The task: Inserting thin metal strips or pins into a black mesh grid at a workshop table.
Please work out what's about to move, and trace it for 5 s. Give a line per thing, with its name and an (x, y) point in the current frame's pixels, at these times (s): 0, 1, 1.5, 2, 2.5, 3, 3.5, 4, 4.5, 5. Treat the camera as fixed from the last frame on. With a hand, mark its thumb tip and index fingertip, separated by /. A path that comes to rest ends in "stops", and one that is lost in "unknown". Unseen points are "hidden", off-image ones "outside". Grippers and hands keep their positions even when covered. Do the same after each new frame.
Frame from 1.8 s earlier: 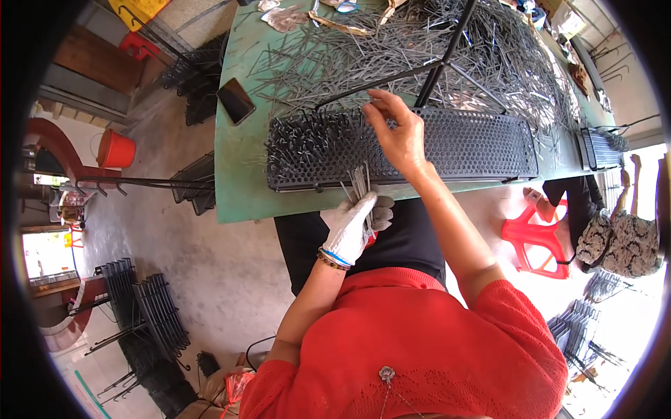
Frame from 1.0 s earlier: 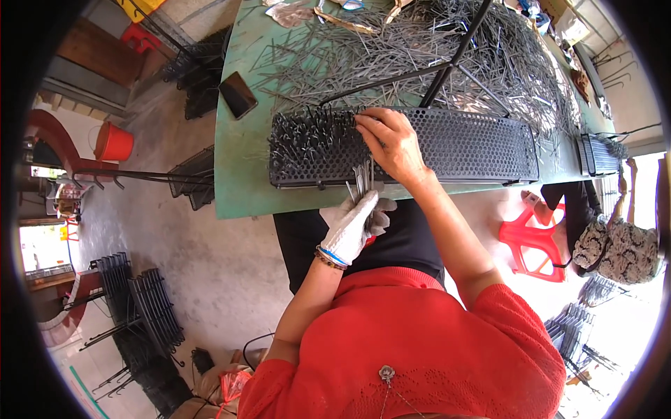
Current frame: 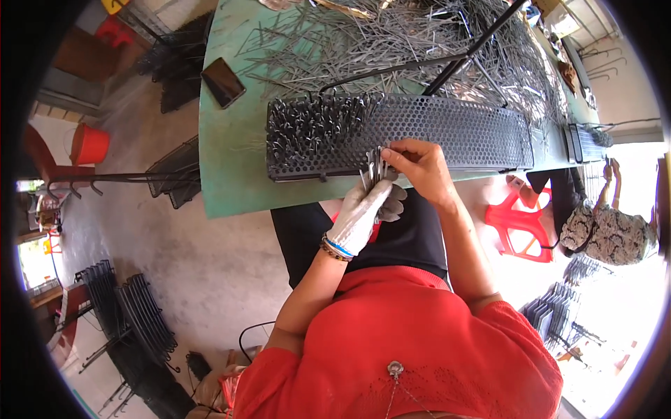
bundle of thin metal pins: (373, 174) (390, 190) (397, 197) (385, 173) (381, 171) (381, 171) (383, 168) stops
thin metal pin: (382, 163) hidden hidden (406, 84) (390, 87) (378, 96) (377, 97) (375, 97) (371, 98) (369, 96)
left hand: (386, 183)/(394, 179) (392, 215)/(397, 210) (402, 209)/(408, 212) (390, 184)/(398, 188) (387, 182)/(394, 183) (387, 183)/(394, 183) (387, 181)/(393, 180) (389, 181)/(397, 177) stops
right hand: (386, 155)/(387, 151) (437, 244)/(434, 224) (481, 169)/(478, 137) (412, 79)/(417, 59) (395, 82)/(397, 66) (386, 99)/(384, 84) (391, 99)/(384, 86) (392, 102)/(382, 89) (385, 100)/(379, 89) (394, 102)/(376, 89)

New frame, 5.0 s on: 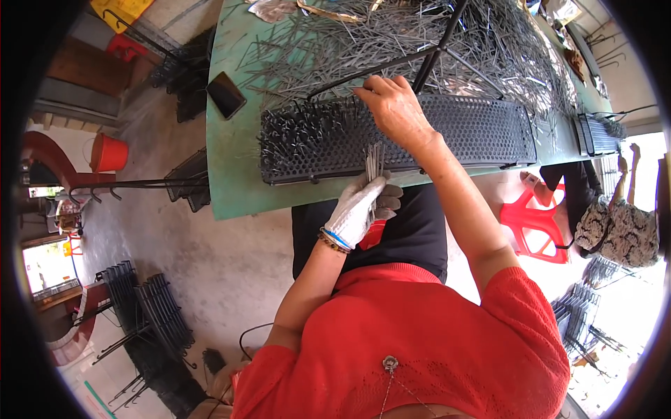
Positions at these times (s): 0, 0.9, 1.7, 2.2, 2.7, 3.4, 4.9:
bundle of thin metal pins: (374, 167) (389, 165) (377, 169) (376, 165) (368, 162) (374, 161) (372, 172)
thin metal pin: hidden (395, 158) (397, 85) (371, 94) hidden hidden hidden
left hand: (379, 177)/(386, 178) (394, 182)/(402, 178) (386, 184)/(393, 182) (381, 180)/(391, 180) (371, 176)/(378, 180) (380, 178)/(388, 180) (381, 187)/(387, 189)
right hand: (378, 102)/(359, 92) (399, 148)/(394, 150) (405, 84)/(407, 71) (377, 95)/(378, 85) (401, 117)/(405, 108) (469, 145)/(470, 134) (389, 81)/(389, 72)

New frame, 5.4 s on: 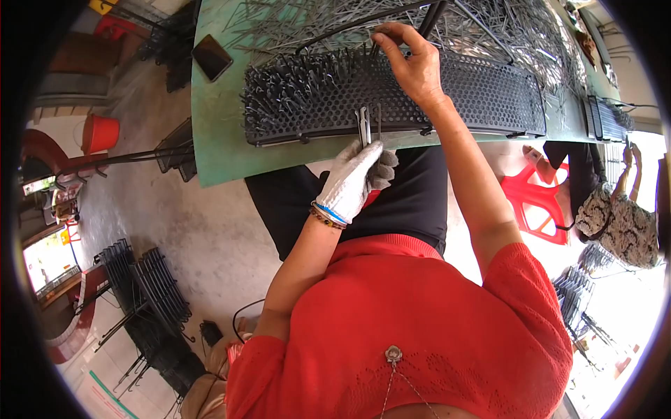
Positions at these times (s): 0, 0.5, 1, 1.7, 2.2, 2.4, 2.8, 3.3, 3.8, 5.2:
bundle of thin metal pins: (366, 130) (366, 130) (365, 129) (354, 122) (361, 125) (361, 126) (362, 124) (357, 120) (352, 120) (361, 122)
thin metal pin: hidden hidden hidden (369, 111) (386, 49) (366, 42) (358, 46) hidden hidden hidden
thin metal pin: hidden hidden hidden hidden hidden hidden hidden (355, 105) (379, 99) (357, 51)
left hand: (376, 145)/(382, 147) (376, 146)/(381, 146) (376, 144)/(381, 145) (367, 140)/(376, 132) (366, 135)/(376, 135) (366, 139)/(378, 138) (367, 142)/(379, 141) (365, 137)/(375, 132) (361, 138)/(369, 137) (368, 142)/(376, 141)
right hand: (378, 39)/(381, 28) (374, 48)/(375, 33) (377, 49)/(377, 36) (378, 71)/(381, 59) (389, 42)/(394, 25) (367, 38)/(371, 20) (362, 44)/(361, 31) (359, 93)/(366, 84) (383, 73)/(387, 60) (367, 48)/(368, 40)

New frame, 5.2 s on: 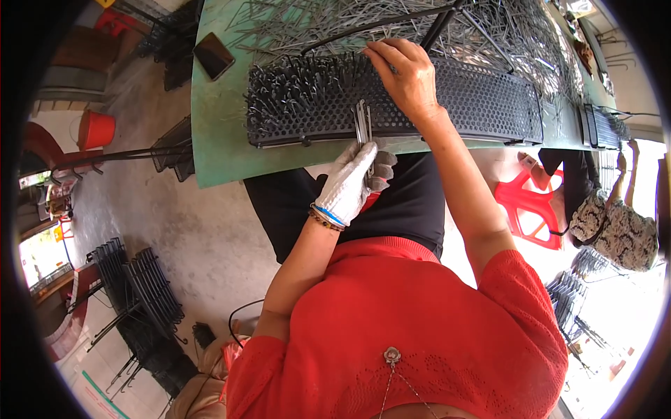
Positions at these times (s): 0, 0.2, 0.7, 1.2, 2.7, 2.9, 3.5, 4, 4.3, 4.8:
thin metal pin: hidden hidden hidden (379, 109) (363, 63) hidden hidden hidden hidden hidden
thin metal pin: hidden hidden hidden hidden (375, 124) (373, 123) (389, 77) (366, 56) (360, 60) hidden
right hand: (372, 53)/(373, 45) (370, 54)/(373, 45) (375, 78)/(381, 70) (387, 74)/(384, 72) (368, 69)/(368, 59) (368, 71)/(369, 60) (390, 60)/(393, 49) (368, 51)/(372, 41) (368, 60)/(373, 51) (377, 82)/(378, 84)

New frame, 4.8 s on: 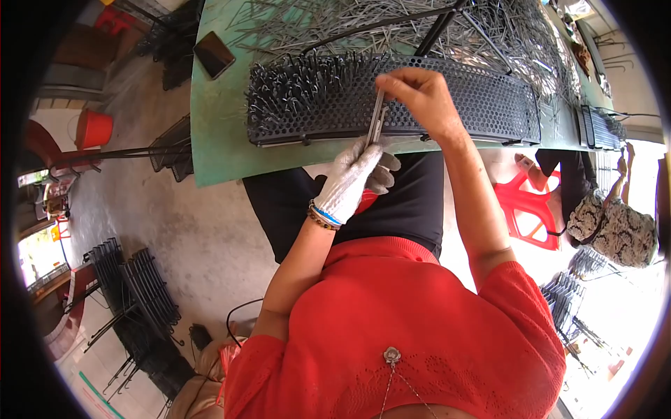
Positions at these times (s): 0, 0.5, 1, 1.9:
thin metal pin: (377, 106) (374, 57) (371, 58) (356, 65)
right hand: (378, 81)/(379, 84) (383, 40)/(385, 36) (374, 50)/(378, 42) (365, 69)/(363, 58)

